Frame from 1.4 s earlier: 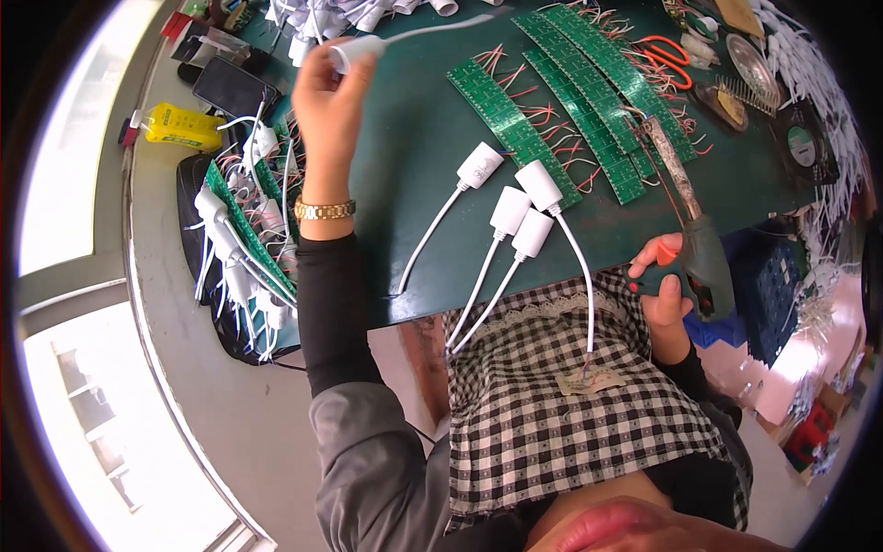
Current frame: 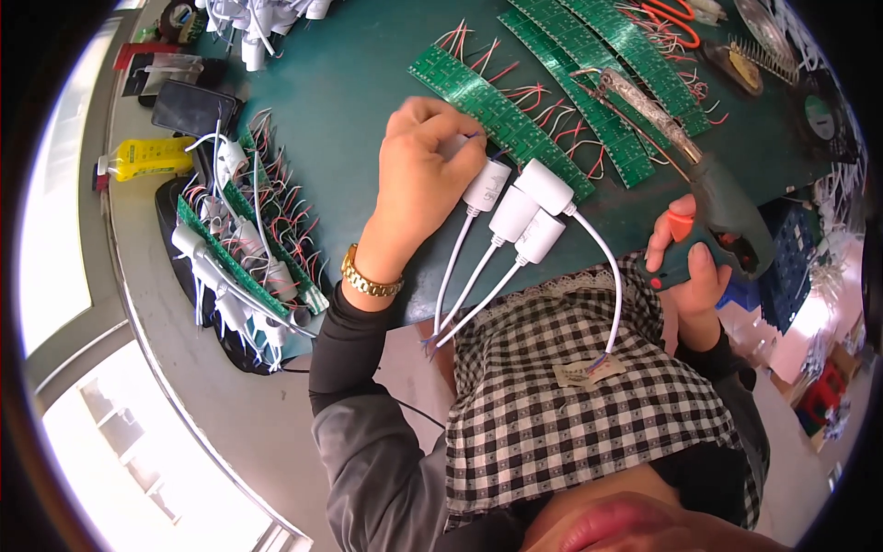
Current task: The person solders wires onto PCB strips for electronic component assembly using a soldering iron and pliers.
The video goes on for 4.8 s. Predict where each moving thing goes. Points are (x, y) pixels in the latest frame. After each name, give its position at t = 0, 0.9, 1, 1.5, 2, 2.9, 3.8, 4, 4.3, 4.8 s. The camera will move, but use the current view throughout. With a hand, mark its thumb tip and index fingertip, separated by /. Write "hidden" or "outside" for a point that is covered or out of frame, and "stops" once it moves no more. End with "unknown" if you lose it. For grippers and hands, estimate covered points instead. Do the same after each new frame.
dark green soldering gun with orange trigger: (715, 196) (652, 220) (655, 221) (674, 214) (674, 204) (678, 207) (669, 208) (662, 206) (665, 199) (651, 198)
right hand: (699, 248)/(674, 201) (634, 276)/(630, 252) (635, 280)/(632, 255) (652, 273)/(640, 233) (660, 268)/(644, 216) (664, 271)/(644, 219) (661, 277)/(636, 220) (655, 276)/(629, 219) (660, 275)/(633, 214) (628, 271)/(630, 227)

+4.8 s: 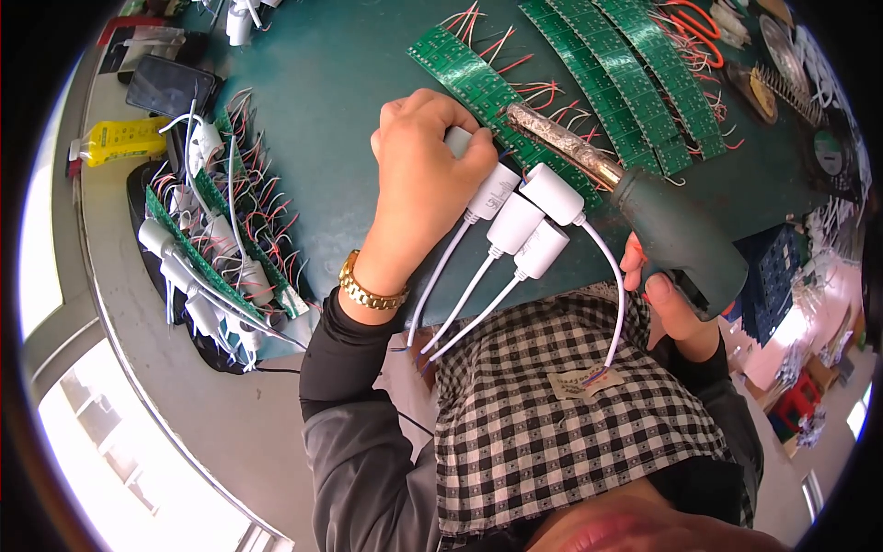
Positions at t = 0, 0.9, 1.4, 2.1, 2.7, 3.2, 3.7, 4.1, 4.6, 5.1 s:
dark green soldering gun with orange trigger: (657, 213) (670, 217) (697, 216) (708, 221) (720, 216) (726, 228) (733, 222) (703, 226) (725, 200) (687, 182)
white lamp socket with cable: (458, 141) (465, 138) (465, 138) (450, 139) (475, 154) (463, 160) stops
white lamp socket with cable: hidden hidden hidden hidden hidden outside hidden outside (444, 115) (443, 119)
left hand: (478, 137)/(468, 134) (482, 131)/(470, 127) (483, 134)/(473, 132) (469, 136)/(463, 130) (496, 163)/(494, 121) unknown
right hand: (628, 285)/(631, 239) (644, 283)/(640, 260) (676, 290)/(656, 231) (692, 293)/(663, 230) (711, 282)/(674, 220) (711, 282)/(681, 224) (719, 280)/(686, 220) (693, 281)/(658, 225) (718, 265)/(678, 205) (686, 253)/(648, 201)

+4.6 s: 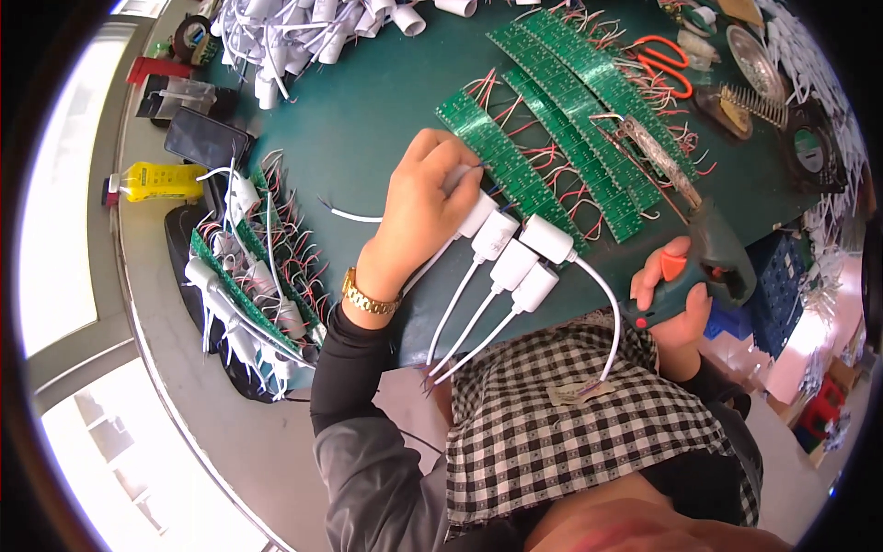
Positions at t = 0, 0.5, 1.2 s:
dark green soldering gun with orange trigger: (711, 230) (670, 221) (638, 234)
right hand: (706, 291)/(669, 241) (672, 286)/(639, 242) (623, 308)/(615, 295)

